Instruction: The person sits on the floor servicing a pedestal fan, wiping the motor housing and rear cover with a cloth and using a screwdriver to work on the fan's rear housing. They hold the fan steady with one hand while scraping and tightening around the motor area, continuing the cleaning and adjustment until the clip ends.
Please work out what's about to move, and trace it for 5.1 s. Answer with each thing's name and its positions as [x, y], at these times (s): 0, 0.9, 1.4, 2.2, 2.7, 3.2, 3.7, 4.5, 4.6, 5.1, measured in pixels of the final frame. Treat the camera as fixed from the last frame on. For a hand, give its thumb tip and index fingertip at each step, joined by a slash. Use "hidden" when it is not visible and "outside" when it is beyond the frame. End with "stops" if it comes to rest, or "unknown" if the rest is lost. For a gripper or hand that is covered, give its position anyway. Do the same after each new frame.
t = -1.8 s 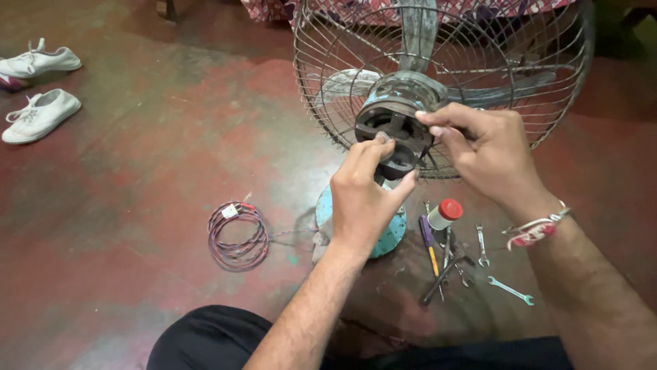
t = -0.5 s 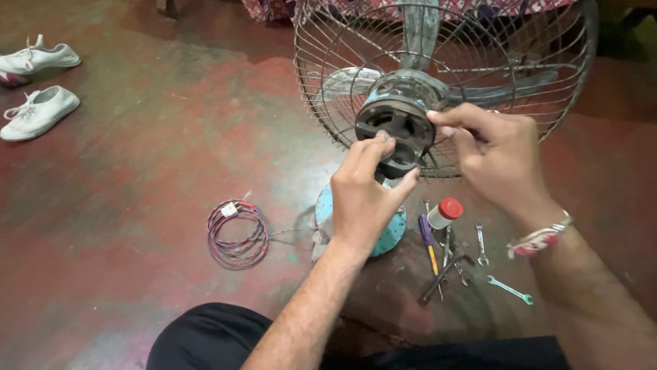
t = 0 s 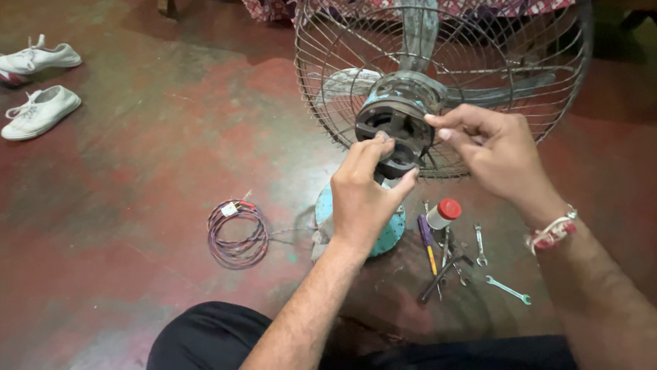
grey cleaning cloth: [321, 241] [322, 240] [321, 240] [320, 239] [354, 257] [345, 222] [330, 200] [327, 185] [329, 198] [322, 138]
flat metal scraper tool: [467, 134] [463, 134] [462, 130] [453, 127] [453, 136] [441, 143] [433, 153] [428, 152] [431, 151] [424, 148]
blue pedestal fan with wire cage: [403, 106] [405, 105] [403, 105] [402, 105] [402, 105] [397, 105] [397, 105] [397, 105] [397, 105] [377, 99]
left hand: [411, 173]/[388, 140] [413, 176]/[391, 144] [412, 174]/[389, 144] [411, 175]/[388, 145] [399, 179]/[385, 142] [385, 94]/[387, 74] [322, 107]/[327, 97] [323, 107]/[324, 90] [349, 98]/[350, 82] [366, 143]/[375, 118]
right hand: [440, 130]/[430, 116] [439, 124]/[430, 108] [442, 123]/[427, 109] [432, 126]/[421, 113] [431, 135]/[419, 118] [443, 153]/[441, 132] [431, 160]/[432, 142] [424, 157]/[424, 138] [426, 156]/[426, 135] [421, 153]/[422, 133]

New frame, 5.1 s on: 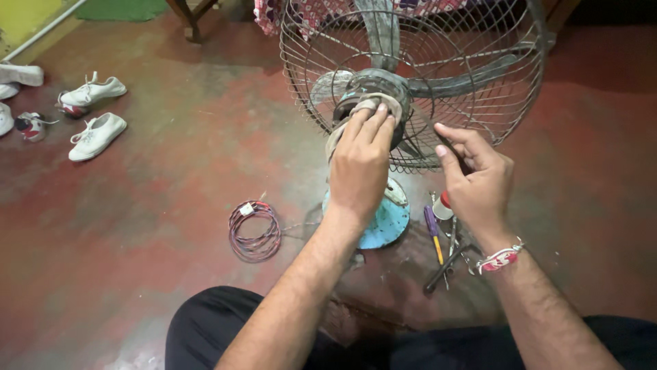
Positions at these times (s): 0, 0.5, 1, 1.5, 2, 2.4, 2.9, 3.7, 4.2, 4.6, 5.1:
grey cleaning cloth: [339, 139] [362, 126] [370, 124] [383, 123] [346, 195] [352, 257] [363, 220] [370, 214] [381, 218] [385, 219] [407, 138]
flat metal scraper tool: [443, 141] [440, 141] [433, 143] [424, 141] [434, 137] [428, 139] [434, 137] [424, 147] [443, 142] [439, 138] [461, 127]
blue pedestal fan with wire cage: [377, 97] [376, 95] [376, 94] [377, 93] [373, 97] [371, 95] [376, 94] [386, 94] [407, 93] [410, 90] [414, 91]
left hand: [383, 141]/[389, 115] [392, 138]/[380, 91] [385, 135]/[391, 87] [384, 132]/[386, 95] [330, 120]/[330, 109] [389, 149]/[381, 117] [363, 127]/[362, 117] [373, 151]/[367, 132] [399, 161]/[394, 141] [403, 158]/[400, 141] [410, 158]/[405, 142]
right hand: [440, 146]/[440, 126] [436, 146]/[435, 126] [430, 148]/[429, 129] [424, 149]/[422, 131] [432, 146]/[430, 128] [429, 148]/[427, 130] [437, 143]/[435, 127] [432, 158]/[429, 146] [451, 155]/[449, 144] [449, 163]/[446, 147] [476, 127]/[472, 120]

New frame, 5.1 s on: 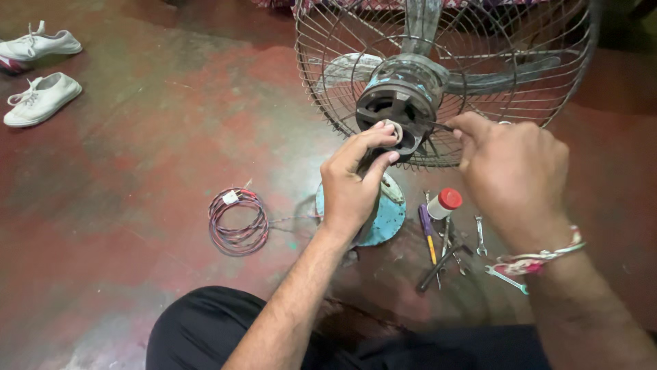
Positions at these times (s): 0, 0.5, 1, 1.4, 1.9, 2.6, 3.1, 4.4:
grey cleaning cloth: [393, 134] [394, 132] [399, 131] [413, 140] [408, 141] [409, 142] [407, 142] [393, 140]
flat metal scraper tool: [446, 127] [446, 124] [450, 122] [447, 127] [447, 126] [445, 129] [443, 130] [425, 134]
blue pedestal fan with wire cage: [404, 87] [406, 85] [408, 86] [407, 93] [403, 93] [404, 94] [401, 94] [390, 95]
left hand: [394, 155]/[391, 138] [396, 154]/[393, 137] [401, 151]/[397, 137] [422, 163]/[414, 149] [415, 162]/[407, 149] [416, 164]/[408, 149] [413, 164]/[405, 150] [398, 161]/[392, 147]
right hand: [461, 129]/[457, 122] [482, 136]/[454, 119] [484, 136]/[462, 119] [481, 155]/[476, 142] [480, 127]/[458, 120] [484, 155]/[455, 130] [463, 141]/[454, 135] [435, 139]/[432, 129]

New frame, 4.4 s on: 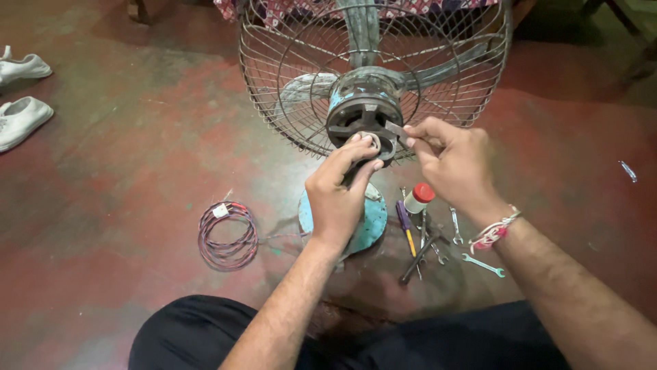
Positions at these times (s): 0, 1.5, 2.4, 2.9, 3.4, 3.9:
grey cleaning cloth: [372, 142] [378, 142] [353, 212] [353, 216] [355, 216] [360, 236]
flat metal scraper tool: [402, 134] [419, 135] [410, 153] [405, 159] [411, 154] [411, 163]
left hand: [378, 162]/[371, 148] [387, 164]/[379, 150] [352, 161]/[355, 145] [351, 167]/[350, 154] [350, 164]/[351, 152] [352, 157]/[356, 145]
right hand: [412, 138]/[409, 129] [431, 143]/[430, 136] [420, 158]/[420, 146] [418, 170]/[416, 159] [421, 163]/[422, 152] [416, 167]/[422, 163]

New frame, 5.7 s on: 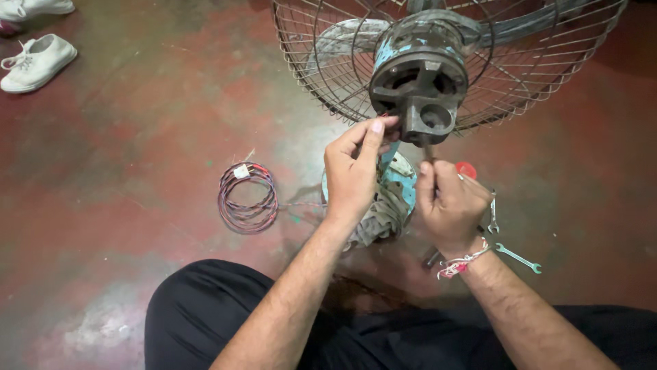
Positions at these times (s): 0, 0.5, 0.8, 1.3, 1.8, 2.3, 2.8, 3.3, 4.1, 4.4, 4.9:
grey cleaning cloth: [382, 214] [382, 214] [382, 219] [381, 196] [439, 128] [422, 146] [411, 153] [380, 140] [352, 148] [400, 109] [369, 146]
flat metal scraper tool: [428, 152] [423, 149] [413, 157] [419, 153] hidden hidden hidden [427, 109] [417, 109] stops
blue pedestal fan with wire cage: [421, 53] [415, 52] [415, 52] [415, 52] [398, 56] [392, 57] [388, 55] [383, 55] [374, 59] [376, 54] [370, 63]
left hand: [377, 124]/[393, 120] [372, 132]/[379, 135] [394, 198]/[372, 190] [377, 175]/[364, 169] [418, 147]/[417, 112] [403, 147]/[393, 127] [377, 130]/[383, 117] [359, 92]/[353, 77] [322, 99]/[311, 99] [394, 113]/[383, 88] [365, 135]/[360, 115]
right hand: [425, 162]/[429, 172] [421, 162]/[429, 172] [415, 169]/[419, 174] [417, 160]/[412, 171] [442, 149]/[434, 141] [448, 138]/[444, 126] [425, 141]/[421, 119] [423, 122]/[410, 135] [418, 121]/[406, 128] [420, 121]/[410, 121] [417, 130]/[412, 113]

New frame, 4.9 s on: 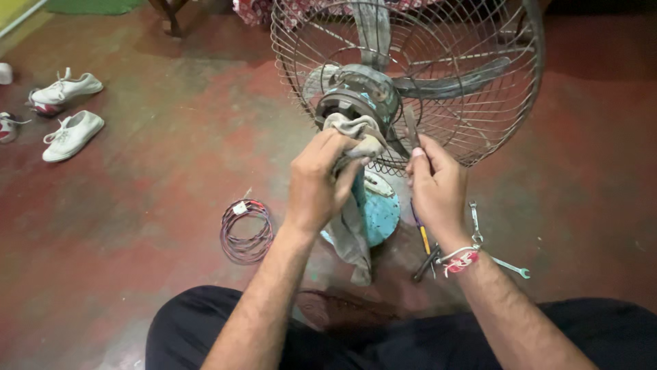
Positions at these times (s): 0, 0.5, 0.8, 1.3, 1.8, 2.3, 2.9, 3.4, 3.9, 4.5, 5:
grey cleaning cloth: [354, 170] [353, 165] [342, 189] [359, 210] [366, 221] [368, 223] [373, 229] [370, 226] [373, 228] [376, 236] [378, 243]
flat metal scraper tool: [413, 132] [408, 139] [416, 142] [411, 125] [412, 118] [407, 111] [421, 106] [412, 101] [408, 100] [408, 100] [419, 102]
blue pedestal fan with wire cage: [360, 97] [367, 100] [372, 102] [389, 109] [397, 112] [399, 107] [408, 105] [402, 103] [406, 102] [409, 105] [415, 106]
left hand: [363, 162]/[355, 144] [352, 157]/[341, 146] [318, 128]/[302, 101] [349, 140]/[346, 116] [356, 143]/[353, 122] [362, 141]/[358, 119] [370, 137]/[366, 117] [369, 136]/[364, 112] [371, 136]/[368, 107] [370, 136]/[364, 108] [374, 139]/[369, 114]
right hand: [414, 151]/[408, 136] [412, 151]/[410, 128] [423, 148]/[424, 127] [441, 145]/[423, 125] [463, 135]/[425, 115] [463, 137]/[424, 111] [465, 118]/[435, 100] [459, 112]/[427, 98] [441, 111]/[419, 94] [439, 111]/[419, 96] [447, 113]/[429, 96]

